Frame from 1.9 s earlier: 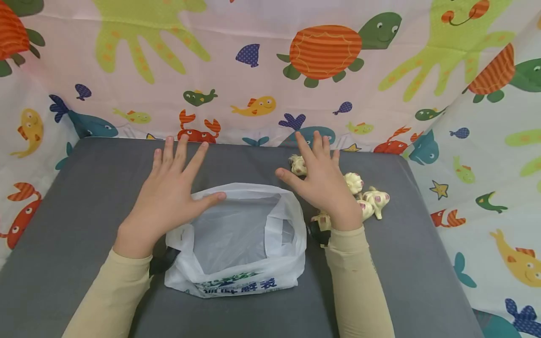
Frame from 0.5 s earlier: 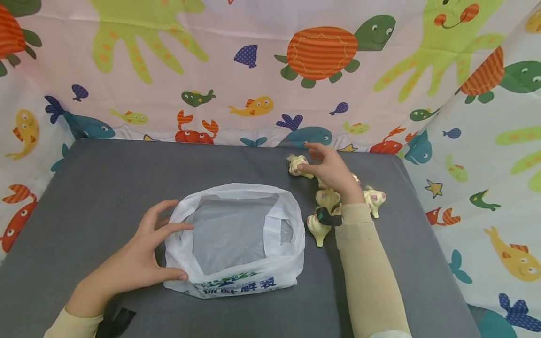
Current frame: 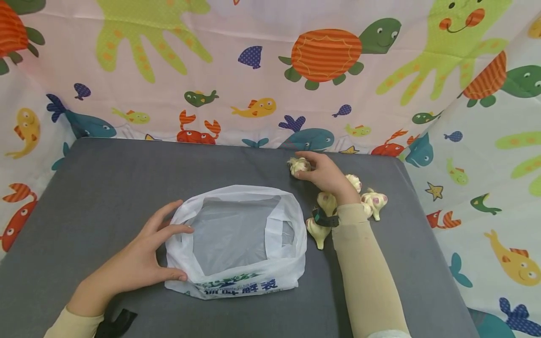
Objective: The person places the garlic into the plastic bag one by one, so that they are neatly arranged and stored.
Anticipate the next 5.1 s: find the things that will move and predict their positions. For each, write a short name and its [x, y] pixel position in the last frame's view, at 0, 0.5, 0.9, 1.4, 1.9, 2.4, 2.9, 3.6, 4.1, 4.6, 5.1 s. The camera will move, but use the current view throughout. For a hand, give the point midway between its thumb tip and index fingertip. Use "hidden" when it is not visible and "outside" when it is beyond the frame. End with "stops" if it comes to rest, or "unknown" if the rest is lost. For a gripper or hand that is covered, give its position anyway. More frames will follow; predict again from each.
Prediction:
garlic bulb: [299, 167] [299, 167] [299, 167] [301, 161] [301, 157] [302, 157] [304, 161] [305, 161] [306, 162] [295, 166] [284, 171]
right hand: [297, 163] [297, 165] [298, 165] [300, 159] [301, 155] [301, 156] [304, 160] [306, 160] [306, 162] [295, 167] [285, 172]

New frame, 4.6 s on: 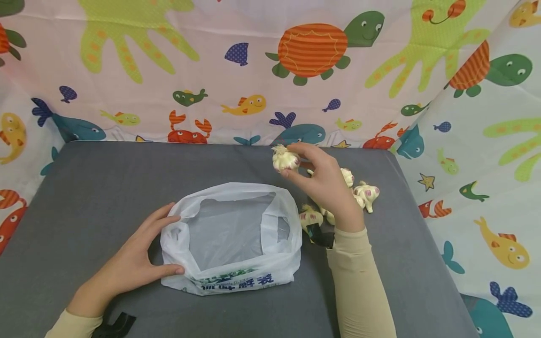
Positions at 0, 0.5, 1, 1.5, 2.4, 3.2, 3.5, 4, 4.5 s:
garlic bulb: [286, 161] [275, 166] [269, 172] [263, 179] [251, 194] [247, 198] [247, 199] [242, 204] [244, 204]
right hand: [286, 161] [276, 167] [269, 173] [264, 180] [251, 196] [246, 200] stops

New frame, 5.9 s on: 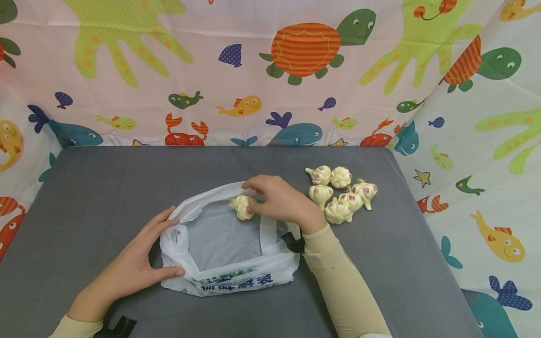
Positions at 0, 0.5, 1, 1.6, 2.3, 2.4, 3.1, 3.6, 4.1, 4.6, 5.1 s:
right hand: [247, 198] [251, 193] [260, 183] [282, 169] [305, 157] [306, 157] [313, 161] [315, 163] [315, 166] [314, 170] [313, 170]

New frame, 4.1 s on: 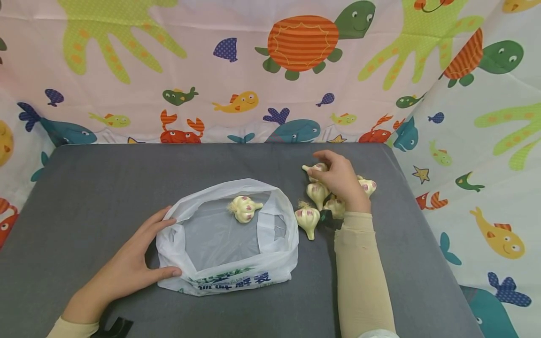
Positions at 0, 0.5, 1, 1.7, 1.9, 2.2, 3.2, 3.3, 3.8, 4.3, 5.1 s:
garlic bulb: [317, 172] [315, 173] [314, 173] [316, 171] [316, 172] [317, 170] [315, 167] [315, 167] [311, 167] [306, 168] [289, 175]
right hand: [313, 163] [312, 167] [312, 167] [313, 166] [313, 166] [313, 165] [312, 161] [311, 161] [308, 160] [303, 162] [285, 172]

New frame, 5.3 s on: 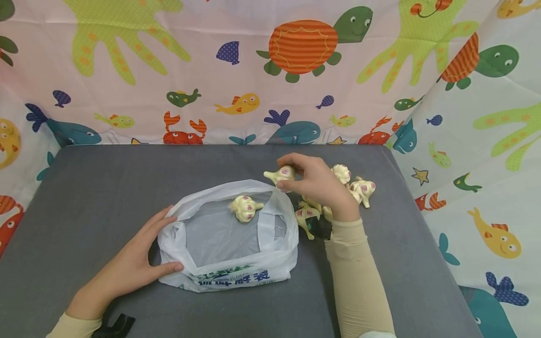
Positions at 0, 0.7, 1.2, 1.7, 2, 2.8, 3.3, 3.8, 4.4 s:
garlic bulb: [284, 177] [272, 182] [267, 187] [262, 191] [259, 194] [261, 201] stops
right hand: [280, 174] [268, 181] [261, 186] [256, 190] [253, 193] [252, 194] [252, 193] [253, 192] [267, 182]

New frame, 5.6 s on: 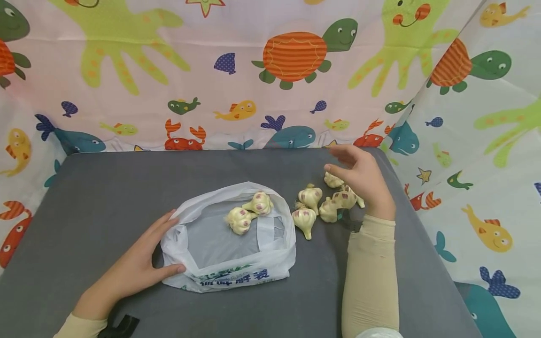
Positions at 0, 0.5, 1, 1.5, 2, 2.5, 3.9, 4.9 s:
right hand: [329, 159] [343, 160] [340, 162] [333, 168] [330, 171] [326, 173] [326, 173] [325, 169]

